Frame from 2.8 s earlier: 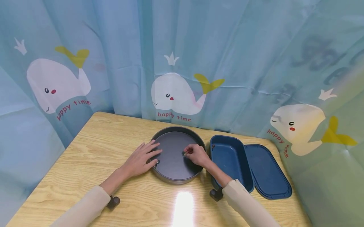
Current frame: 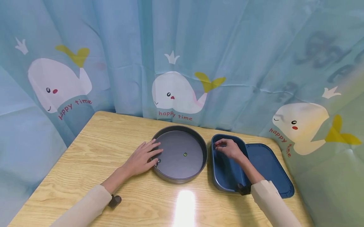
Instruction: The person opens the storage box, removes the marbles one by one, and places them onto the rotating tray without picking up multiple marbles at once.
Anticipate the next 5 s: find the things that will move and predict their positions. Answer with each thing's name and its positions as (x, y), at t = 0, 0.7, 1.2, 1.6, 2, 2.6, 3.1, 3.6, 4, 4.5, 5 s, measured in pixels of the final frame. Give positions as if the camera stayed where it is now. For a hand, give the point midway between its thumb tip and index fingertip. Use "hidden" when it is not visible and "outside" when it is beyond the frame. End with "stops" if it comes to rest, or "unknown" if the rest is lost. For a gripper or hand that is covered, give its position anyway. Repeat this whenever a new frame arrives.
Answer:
dark glass marble: hidden hidden hidden hidden (216, 148) (216, 148) (215, 142) (201, 143) (192, 147) (184, 152) (182, 151)
right hand: (215, 147) (215, 149) (215, 150) (215, 151) (214, 151) (215, 148) (213, 142) (200, 143) (191, 147) (184, 153) (182, 152)

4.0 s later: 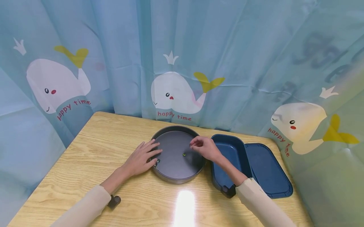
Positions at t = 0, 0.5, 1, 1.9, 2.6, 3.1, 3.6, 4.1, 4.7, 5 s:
dark glass marble: (191, 147) (183, 152) (182, 151) (181, 152) (180, 153) (158, 167) stops
right hand: (190, 147) (183, 153) (182, 152) (181, 152) (182, 151) (192, 143) (210, 140) (215, 145) (215, 151) (215, 152)

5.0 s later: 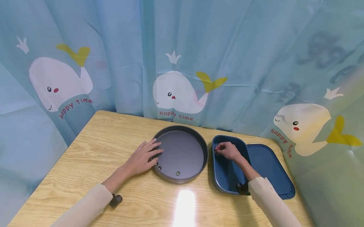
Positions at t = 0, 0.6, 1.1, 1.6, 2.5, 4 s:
red-orange glass marble: hidden hidden hidden (217, 152) (216, 150) (186, 151)
right hand: (216, 152) (216, 152) (216, 153) (216, 154) (215, 151) (189, 147)

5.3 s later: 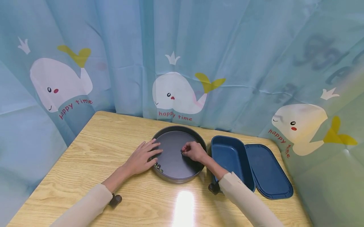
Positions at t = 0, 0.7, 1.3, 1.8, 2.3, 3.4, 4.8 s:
right hand: (183, 154) (187, 148) (207, 149) (220, 164) (227, 179) (237, 189) (228, 184)

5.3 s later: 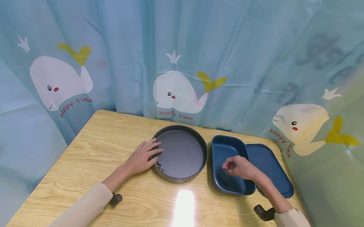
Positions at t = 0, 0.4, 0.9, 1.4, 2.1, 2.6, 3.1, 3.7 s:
blue-green glass marble: (224, 169) (215, 158) (199, 147) (188, 145) (182, 150) (183, 150) (182, 148) (177, 151)
right hand: (225, 172) (215, 159) (199, 149) (188, 146) (183, 149) (183, 150) (183, 148) (184, 144)

